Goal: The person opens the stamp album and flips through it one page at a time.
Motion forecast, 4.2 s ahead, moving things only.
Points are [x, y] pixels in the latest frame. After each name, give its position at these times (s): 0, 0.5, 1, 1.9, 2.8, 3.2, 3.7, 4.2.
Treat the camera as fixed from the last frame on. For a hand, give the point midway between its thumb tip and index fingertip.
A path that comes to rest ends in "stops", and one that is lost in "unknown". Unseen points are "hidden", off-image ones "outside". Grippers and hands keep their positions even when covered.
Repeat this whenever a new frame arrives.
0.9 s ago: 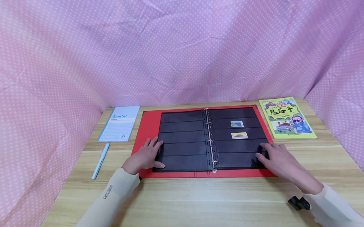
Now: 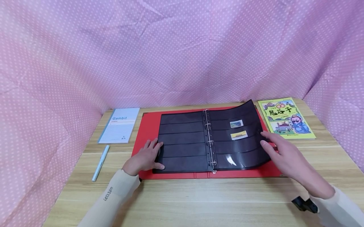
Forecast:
black album page with two stamps: [238, 137] [235, 134] [229, 128] [216, 125] [187, 134] [191, 137] [191, 136] hidden
right hand: [261, 138] [256, 130] [251, 121] [225, 117] [208, 157] [207, 156] [210, 147] unknown

